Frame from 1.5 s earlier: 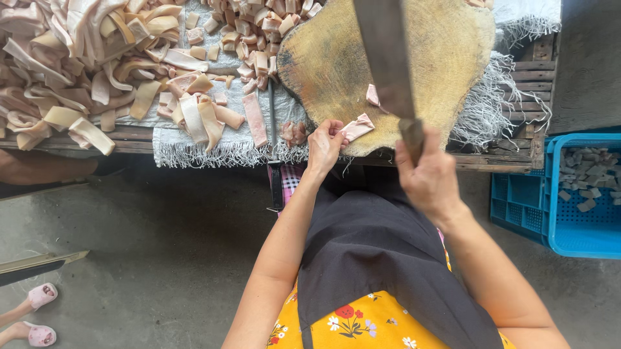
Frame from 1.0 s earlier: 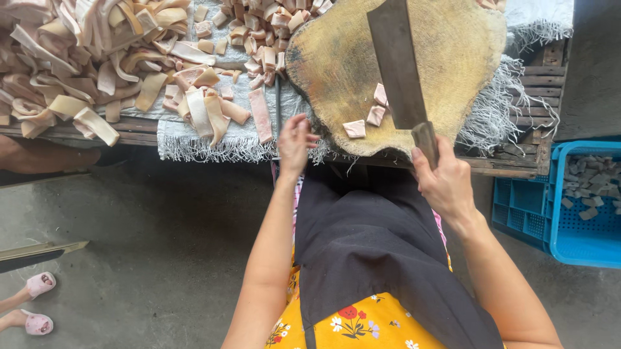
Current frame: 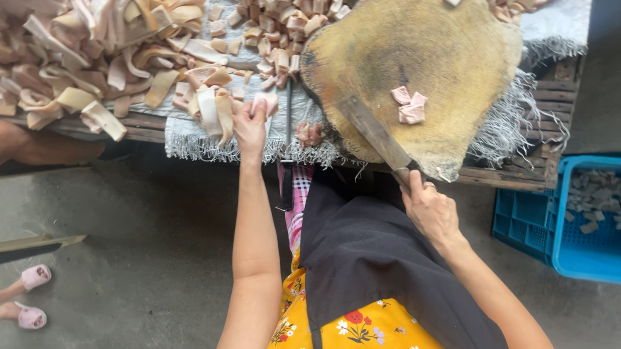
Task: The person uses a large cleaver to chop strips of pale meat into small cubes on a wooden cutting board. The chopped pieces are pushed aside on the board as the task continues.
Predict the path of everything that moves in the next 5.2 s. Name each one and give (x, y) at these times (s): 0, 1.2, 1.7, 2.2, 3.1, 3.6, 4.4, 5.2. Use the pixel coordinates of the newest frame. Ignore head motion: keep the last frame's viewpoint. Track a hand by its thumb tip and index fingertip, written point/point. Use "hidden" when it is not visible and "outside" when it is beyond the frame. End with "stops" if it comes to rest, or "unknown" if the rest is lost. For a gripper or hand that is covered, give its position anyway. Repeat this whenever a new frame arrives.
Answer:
large cleaver: (376, 134) (433, 128) (464, 104) (440, 106) (416, 113) (441, 116) (405, 104) (390, 91)
long pink meat strip: (265, 103) (377, 87) (360, 89) (360, 89) (352, 87) (366, 86) (385, 126) (374, 113)
left hand: (265, 102)/(264, 101) (372, 94)/(364, 86) (394, 127)/(397, 108) (403, 129)/(408, 114) (324, 96)/(313, 87) (356, 87)/(356, 80) (353, 130)/(350, 126) (342, 120)/(341, 114)
right hand: (402, 189)/(415, 175) (446, 190)/(458, 176) (467, 169)/(482, 158) (439, 163)/(459, 156) (430, 177)/(442, 165) (445, 173)/(459, 167) (414, 158)/(431, 152) (410, 146)/(423, 130)

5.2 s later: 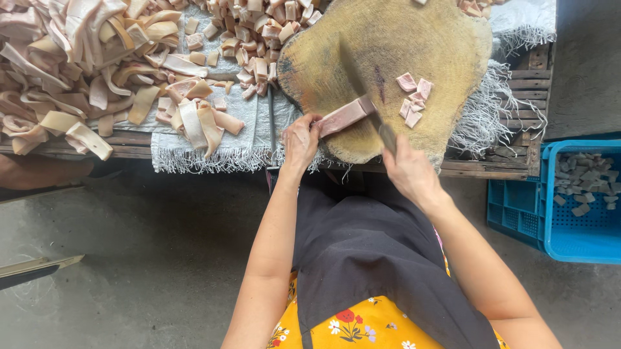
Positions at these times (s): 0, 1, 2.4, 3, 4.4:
large cleaver: (361, 92) (390, 77) (361, 83) (347, 107) (396, 104)
long pink meat strip: (343, 116) (349, 119) (355, 121) (354, 122) hidden
pale tan meat strip: (211, 130) (211, 130) (211, 130) (211, 130) (233, 113)
left hand: (320, 124)/(318, 118) (324, 123)/(325, 118) (340, 124)/(339, 123) (338, 121)/(335, 116) (254, 122)/(252, 107)
right hand: (385, 145)/(397, 128) (415, 146)/(428, 135) (383, 153)/(397, 139) (375, 160)/(390, 149) (407, 158)/(426, 156)

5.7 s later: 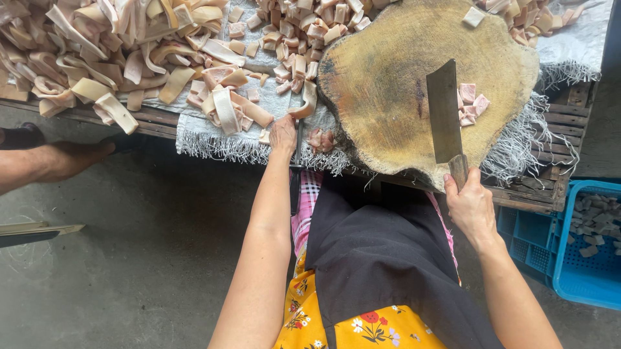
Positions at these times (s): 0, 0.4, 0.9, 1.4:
pale tan meat strip: (272, 134) (288, 133) (289, 133) (395, 127)
left hand: (291, 116)/(293, 118) (277, 116)/(279, 106) (291, 129)/(288, 123) (371, 130)/(366, 128)

